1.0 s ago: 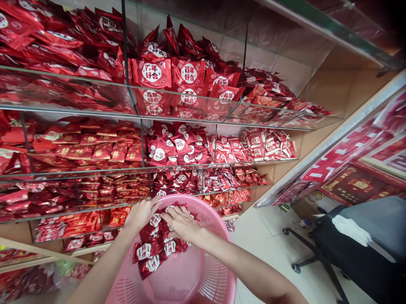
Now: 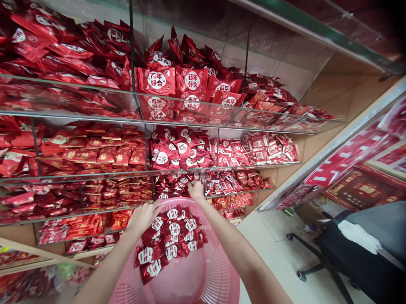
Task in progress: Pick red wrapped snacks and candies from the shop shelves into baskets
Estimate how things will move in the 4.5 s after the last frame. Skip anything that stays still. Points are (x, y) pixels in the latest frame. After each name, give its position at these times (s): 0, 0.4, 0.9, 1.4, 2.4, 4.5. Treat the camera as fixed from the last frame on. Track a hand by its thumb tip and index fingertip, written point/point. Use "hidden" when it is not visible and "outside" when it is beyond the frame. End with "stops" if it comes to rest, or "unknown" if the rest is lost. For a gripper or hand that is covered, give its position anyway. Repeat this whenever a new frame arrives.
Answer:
dark red snack packet with white label: (184, 182) (184, 186) (189, 223) stops
right hand: (190, 184)/(188, 187) (194, 187)/(192, 191) (198, 220)/(200, 224) unknown

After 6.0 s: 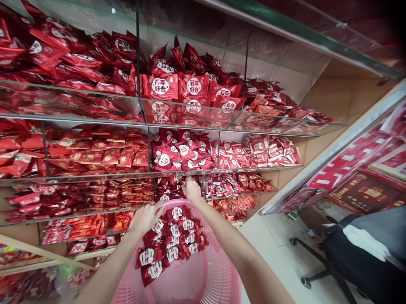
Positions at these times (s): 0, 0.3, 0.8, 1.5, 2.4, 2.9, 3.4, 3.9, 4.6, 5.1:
dark red snack packet with white label: hidden hidden (190, 192) (186, 200) (176, 252) (172, 252) (171, 254) (165, 252) stops
right hand: (183, 186)/(186, 179) (183, 187)/(186, 175) (190, 187)/(194, 189) (190, 196)/(190, 199) (178, 250)/(180, 254) (175, 275)/(173, 262) unknown

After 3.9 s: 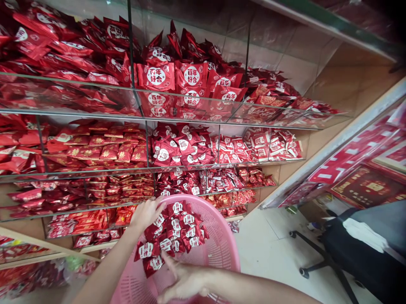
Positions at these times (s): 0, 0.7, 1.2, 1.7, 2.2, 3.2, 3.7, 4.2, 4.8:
dark red snack packet with white label: hidden hidden hidden hidden (188, 184) (173, 234) (157, 242) (155, 242) (158, 239)
right hand: outside/(163, 250) (165, 288)/(162, 262) (190, 193)/(187, 194) (198, 192)/(191, 186) (193, 190)/(191, 184) (178, 235)/(171, 229) (162, 236)/(156, 235) (154, 251)/(155, 240) (169, 207)/(168, 202)

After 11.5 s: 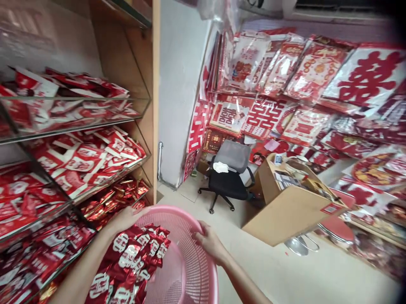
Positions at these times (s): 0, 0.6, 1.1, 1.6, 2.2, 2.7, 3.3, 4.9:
pink plastic basket: (155, 266) (154, 270) (145, 285) outside (136, 299) (136, 294) (135, 294) (132, 293)
dark red snack packet with white label: (129, 256) (117, 284) outside outside outside outside outside outside
left hand: (145, 212)/(134, 225) (120, 230)/(105, 251) (82, 274)/outside (51, 299)/outside (66, 283)/outside (69, 278)/outside (68, 277)/outside (65, 277)/outside
right hand: (195, 233)/(191, 225) (184, 219)/(178, 218) (153, 218)/(160, 216) (127, 227)/(137, 225) (129, 227)/(137, 228) (130, 224)/(138, 222) (140, 191)/(133, 190) unknown

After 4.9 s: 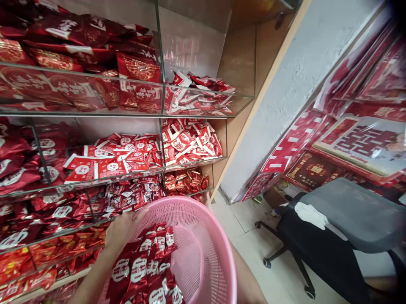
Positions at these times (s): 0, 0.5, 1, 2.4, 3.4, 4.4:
pink plastic basket: (171, 262) (173, 260) (171, 261) (179, 265) (177, 272) (177, 283)
dark red snack packet with white label: (139, 269) (140, 268) (140, 266) (148, 272) (143, 287) (145, 287)
small red and gold candy: hidden hidden (227, 205) (189, 235) (183, 238) hidden
small red and gold candy: hidden hidden hidden hidden (191, 186) (175, 234)
left hand: (147, 210)/(136, 221) (145, 211)/(136, 220) (146, 210)/(135, 220) (156, 215)/(144, 225) (144, 226)/(133, 235) (144, 225)/(134, 235)

